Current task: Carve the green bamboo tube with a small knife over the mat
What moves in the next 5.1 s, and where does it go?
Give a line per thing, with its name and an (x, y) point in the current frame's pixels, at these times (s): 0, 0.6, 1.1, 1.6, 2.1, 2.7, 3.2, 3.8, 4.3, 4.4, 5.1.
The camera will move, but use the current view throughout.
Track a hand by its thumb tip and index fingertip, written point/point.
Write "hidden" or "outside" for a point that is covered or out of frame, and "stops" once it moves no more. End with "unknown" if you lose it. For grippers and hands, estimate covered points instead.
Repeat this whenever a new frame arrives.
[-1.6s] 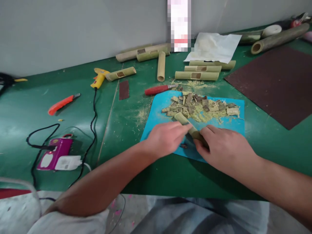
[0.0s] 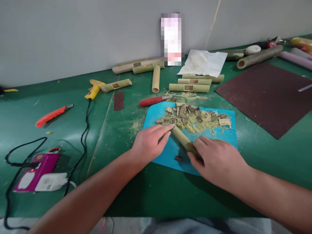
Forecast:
small folded sandpaper piece: (169, 129) (184, 141) (171, 127) (177, 134) (176, 131) (176, 132) (176, 131) (175, 131) (172, 126) (170, 124) (168, 123)
left hand: (171, 134)/(175, 127) (180, 144)/(185, 139) (172, 135)/(177, 128) (175, 138)/(180, 132) (176, 140)/(182, 134) (176, 138)/(181, 133) (176, 140)/(182, 134) (175, 139)/(181, 133) (175, 136)/(180, 130) stops

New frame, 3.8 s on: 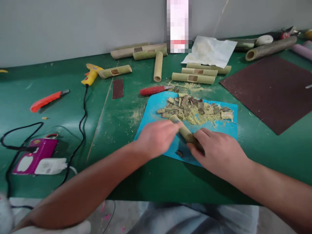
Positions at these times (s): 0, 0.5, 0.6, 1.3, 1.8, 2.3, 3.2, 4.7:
small folded sandpaper piece: (177, 123) (174, 118) (172, 115) (170, 115) (184, 132) (181, 130) (186, 135) (182, 128)

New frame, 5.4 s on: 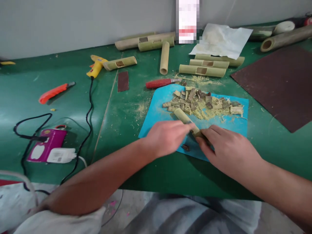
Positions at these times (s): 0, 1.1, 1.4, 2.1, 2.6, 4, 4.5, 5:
small folded sandpaper piece: (188, 124) (188, 122) (185, 117) (189, 120) (188, 121) (189, 123) (184, 115) (183, 116)
pale bamboo tube with a cut-out window: (165, 58) (165, 58) (165, 58) (165, 58) (165, 58) (165, 58) (165, 58) (173, 51)
right hand: (200, 137)/(205, 141) (201, 136)/(203, 137) (202, 135)/(203, 135) (202, 137)/(205, 140) (202, 137)/(206, 140) (203, 136)/(206, 140) (186, 101)/(185, 96) (162, 68)/(171, 72)

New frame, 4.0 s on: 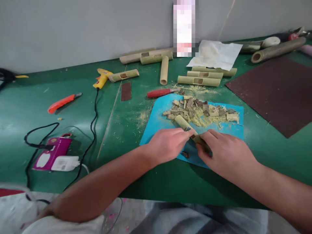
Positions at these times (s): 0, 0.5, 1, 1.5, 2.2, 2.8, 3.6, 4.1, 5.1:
small folded sandpaper piece: (188, 129) (184, 122) (183, 123) (181, 123) (189, 130) (186, 128) (179, 119) stops
pale bamboo tube with a cut-out window: (164, 70) (164, 70) (173, 64) (174, 69) stops
right hand: (202, 142)/(205, 146) (185, 109)/(184, 104) (162, 79)/(171, 82) (194, 141)/(201, 141) (194, 139)/(202, 142) (195, 142)/(205, 146) stops

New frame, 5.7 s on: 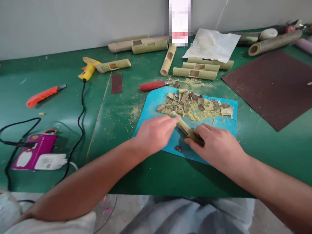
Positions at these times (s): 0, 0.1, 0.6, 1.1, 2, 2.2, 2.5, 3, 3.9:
small folded sandpaper piece: (174, 116) (177, 122) (181, 128) (180, 127) (176, 118) (180, 125) (173, 118) (170, 119) (168, 118)
left hand: (173, 124)/(179, 118) (173, 125)/(179, 119) (176, 127)/(182, 122) (176, 126)/(181, 121) (177, 128)/(183, 123) (176, 129)/(182, 123) (174, 126)/(179, 121) (171, 122)/(175, 114) (170, 121)/(173, 116)

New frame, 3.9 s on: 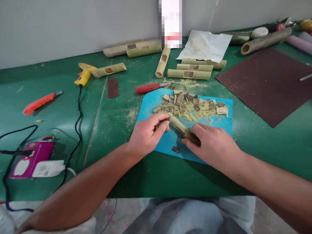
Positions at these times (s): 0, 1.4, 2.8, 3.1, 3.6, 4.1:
small folded sandpaper piece: (165, 120) (167, 115) (167, 116) (179, 129) (175, 121) (178, 124)
left hand: (166, 122)/(170, 117) (167, 119)/(172, 116) (173, 131)/(178, 124) (179, 140)/(185, 133) (175, 130)/(181, 123) (173, 127)/(180, 120)

